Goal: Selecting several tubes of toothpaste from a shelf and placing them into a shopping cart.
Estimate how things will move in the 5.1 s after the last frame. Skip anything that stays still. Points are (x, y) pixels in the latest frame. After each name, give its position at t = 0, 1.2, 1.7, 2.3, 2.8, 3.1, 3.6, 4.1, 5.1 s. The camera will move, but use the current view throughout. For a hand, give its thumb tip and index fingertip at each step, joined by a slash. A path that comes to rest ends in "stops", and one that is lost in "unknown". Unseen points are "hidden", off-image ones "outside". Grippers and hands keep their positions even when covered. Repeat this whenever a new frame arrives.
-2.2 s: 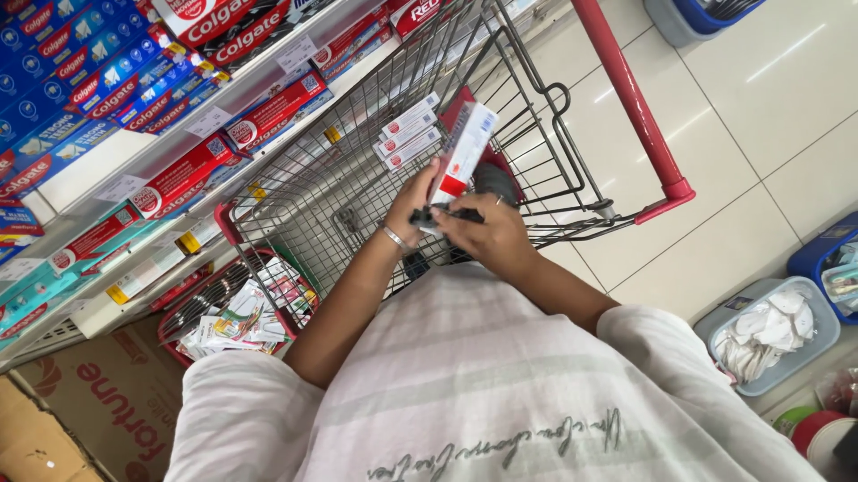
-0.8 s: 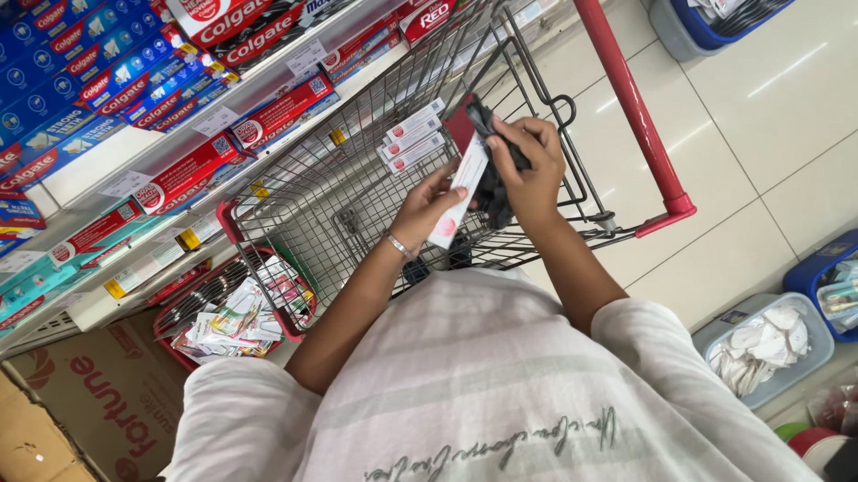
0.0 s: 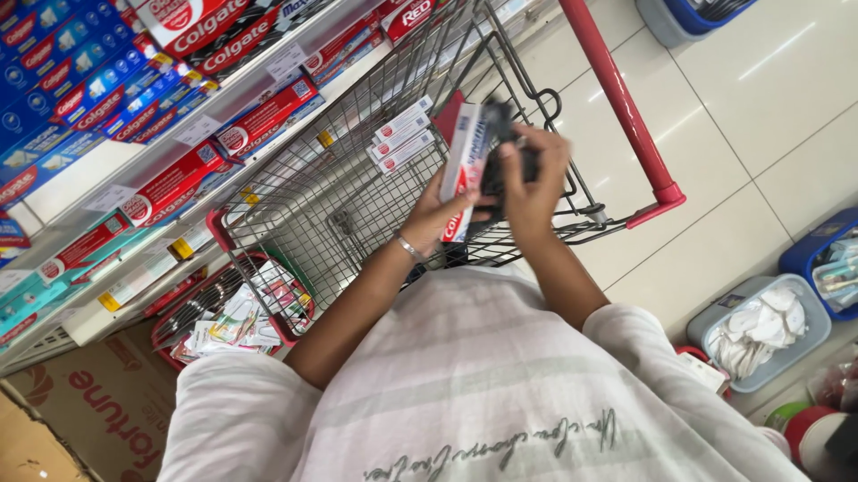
white Colgate Sensitive toothpaste box: (465, 171) (529, 180) (319, 124) hidden hidden hidden outside outside outside
dark plaid cloth: (501, 167) (564, 181) (561, 168) stops
left hand: (469, 185)/(470, 163) (521, 197)/(519, 173) (376, 148)/(385, 98) outside outside outside outside outside outside
right hand: (507, 146)/(520, 132) (578, 169)/(585, 134) (428, 118)/(408, 69) outside outside outside outside outside outside

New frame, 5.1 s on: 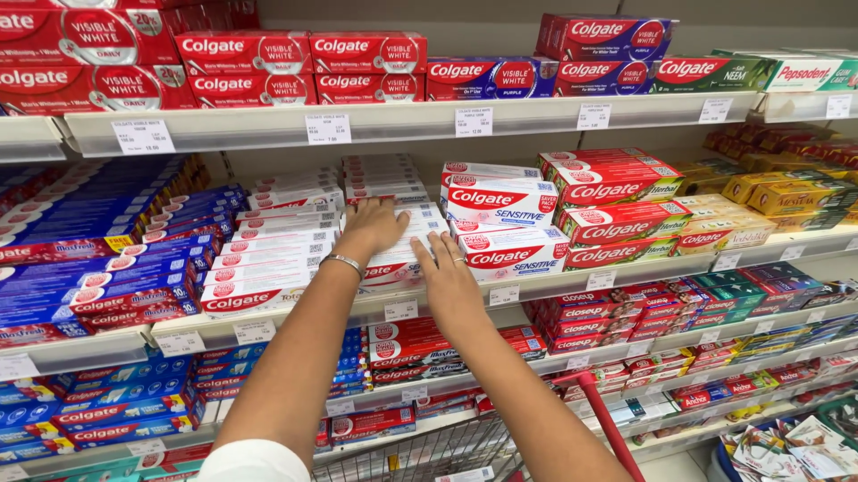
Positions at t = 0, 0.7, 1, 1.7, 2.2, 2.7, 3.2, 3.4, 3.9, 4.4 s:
white Colgate Sensitive toothpaste box: outside outside outside outside outside (424, 441) (417, 438) (417, 437) (443, 469) outside
left hand: (407, 215)/(392, 204) (410, 209)/(402, 197) (412, 206)/(402, 215) (419, 234)/(392, 199) (461, 473)/(457, 450) (409, 456)/(398, 437) (401, 441)/(380, 441) (407, 437)/(398, 441) (440, 478)/(440, 481) outside
right hand: (442, 279)/(417, 238) (443, 277)/(420, 235) (435, 266)/(420, 234) (438, 329)/(417, 289) (505, 470)/(506, 437) (456, 432)/(463, 409) (440, 435)/(450, 416) (437, 447)/(446, 420) (449, 472)/(449, 446) outside

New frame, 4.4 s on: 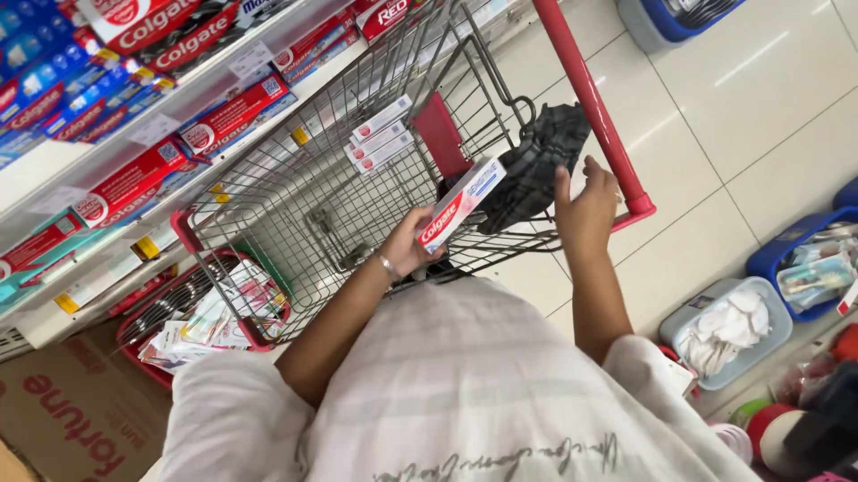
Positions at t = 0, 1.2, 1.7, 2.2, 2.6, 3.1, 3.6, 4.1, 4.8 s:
white Colgate Sensitive toothpaste box: (461, 205) (453, 196) (431, 206) (438, 194) (434, 175) (448, 198) (443, 186) (442, 196) (430, 181)
dark plaid cloth: (534, 167) (497, 198) (467, 196) (459, 212) (457, 217) (483, 193) (463, 227) (476, 202) (434, 232)
left hand: (429, 206)/(446, 220) (424, 199)/(448, 212) (410, 200)/(433, 212) (425, 209)/(438, 202) (407, 194)/(426, 185) (434, 209)/(450, 201) (418, 191)/(442, 189) (436, 199)/(449, 190) (403, 174)/(433, 184)
right hand: (561, 169)/(588, 157) (507, 171)/(509, 151) (448, 196)/(447, 176) (443, 206)/(451, 176) (444, 205)/(445, 188) (474, 157)/(482, 140) (457, 190)/(454, 173) (465, 170)/(462, 143) (431, 227)/(439, 208)

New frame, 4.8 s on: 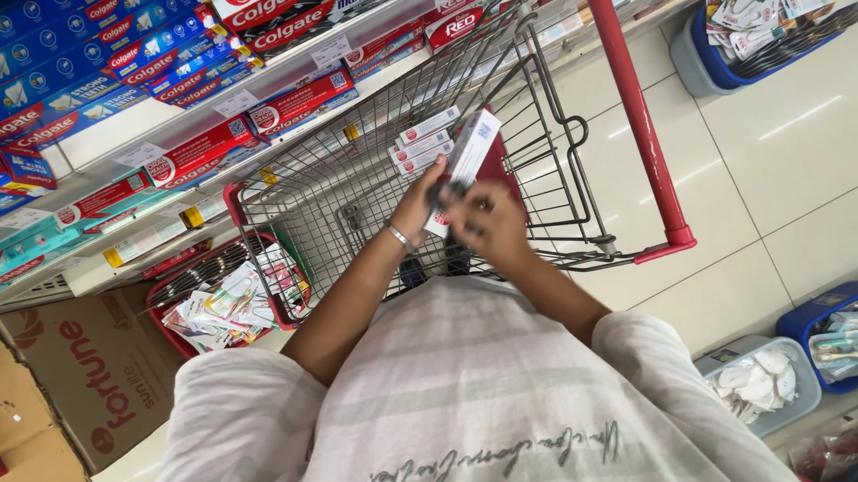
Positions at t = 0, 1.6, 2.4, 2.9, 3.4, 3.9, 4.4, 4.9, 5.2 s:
white Colgate Sensitive toothpaste box: (461, 171) (534, 211) hidden hidden outside outside outside outside outside
dark plaid cloth: (459, 221) (573, 175) hidden hidden hidden hidden hidden hidden hidden
left hand: (438, 158)/(464, 174) (534, 218)/(545, 196) (513, 31)/(519, 3) unknown
right hand: (459, 210)/(469, 192) (590, 154)/(602, 158) unknown

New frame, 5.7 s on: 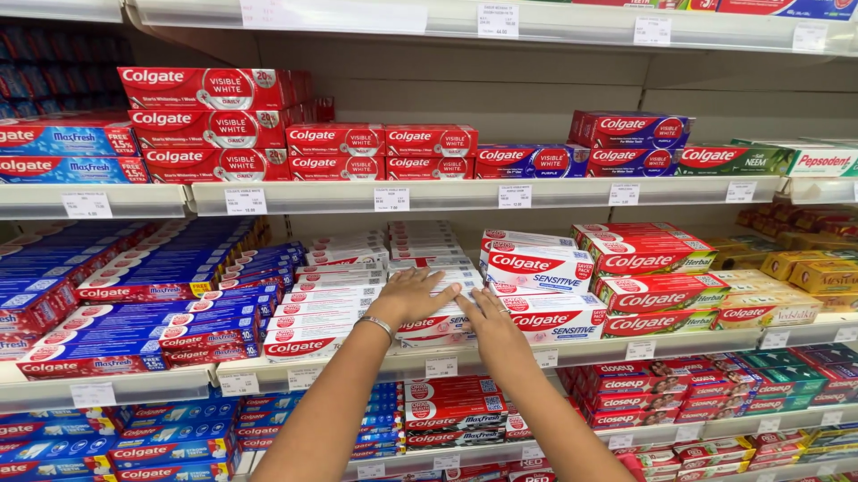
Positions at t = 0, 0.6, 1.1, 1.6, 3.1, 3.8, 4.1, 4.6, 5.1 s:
left hand: (459, 290)/(442, 273) (439, 269)/(423, 269) (448, 270)/(427, 253) (438, 271)/(419, 257) (415, 267)/(418, 266) (458, 295)/(441, 269) (460, 293)/(445, 266) (491, 425)/(495, 404) outside
right hand: (483, 326)/(462, 297) (484, 333)/(461, 299) (473, 332)/(459, 297) (480, 335)/(460, 296) (472, 324)/(463, 289) (475, 314)/(468, 283) (465, 313)/(471, 281) (525, 410)/(525, 392) outside

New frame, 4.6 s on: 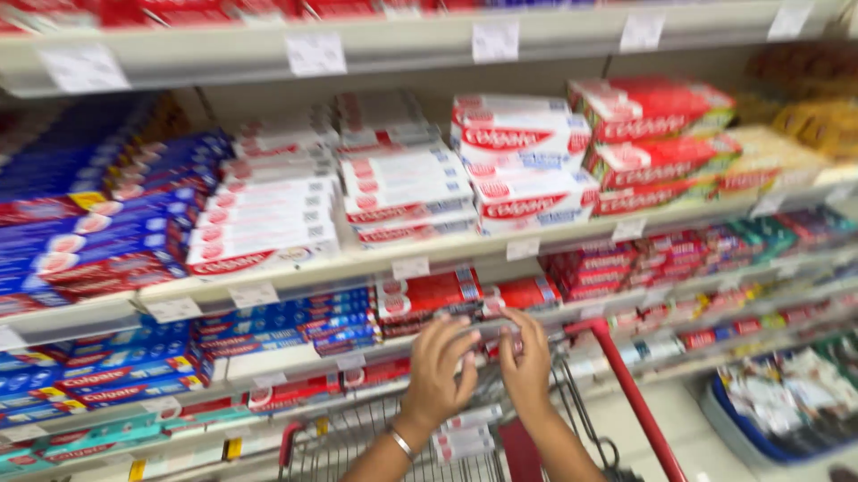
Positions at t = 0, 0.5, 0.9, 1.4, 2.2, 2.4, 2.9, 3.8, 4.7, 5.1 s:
white Colgate Sensitive toothpaste box: (464, 447) (464, 447) (454, 433) (450, 419) (452, 405) (434, 429) outside outside outside outside
left hand: (468, 355)/(473, 334) (460, 440)/(450, 422) (444, 407)/(432, 387) (456, 399)/(443, 387) (450, 420)/(438, 401) (436, 443)/(420, 432) outside outside outside outside
right hand: (505, 331)/(505, 312) (507, 437)/(511, 425) (474, 402)/(477, 396) (462, 384)/(462, 386) (439, 399)/(441, 413) (435, 426)/(435, 439) outside outside outside outside

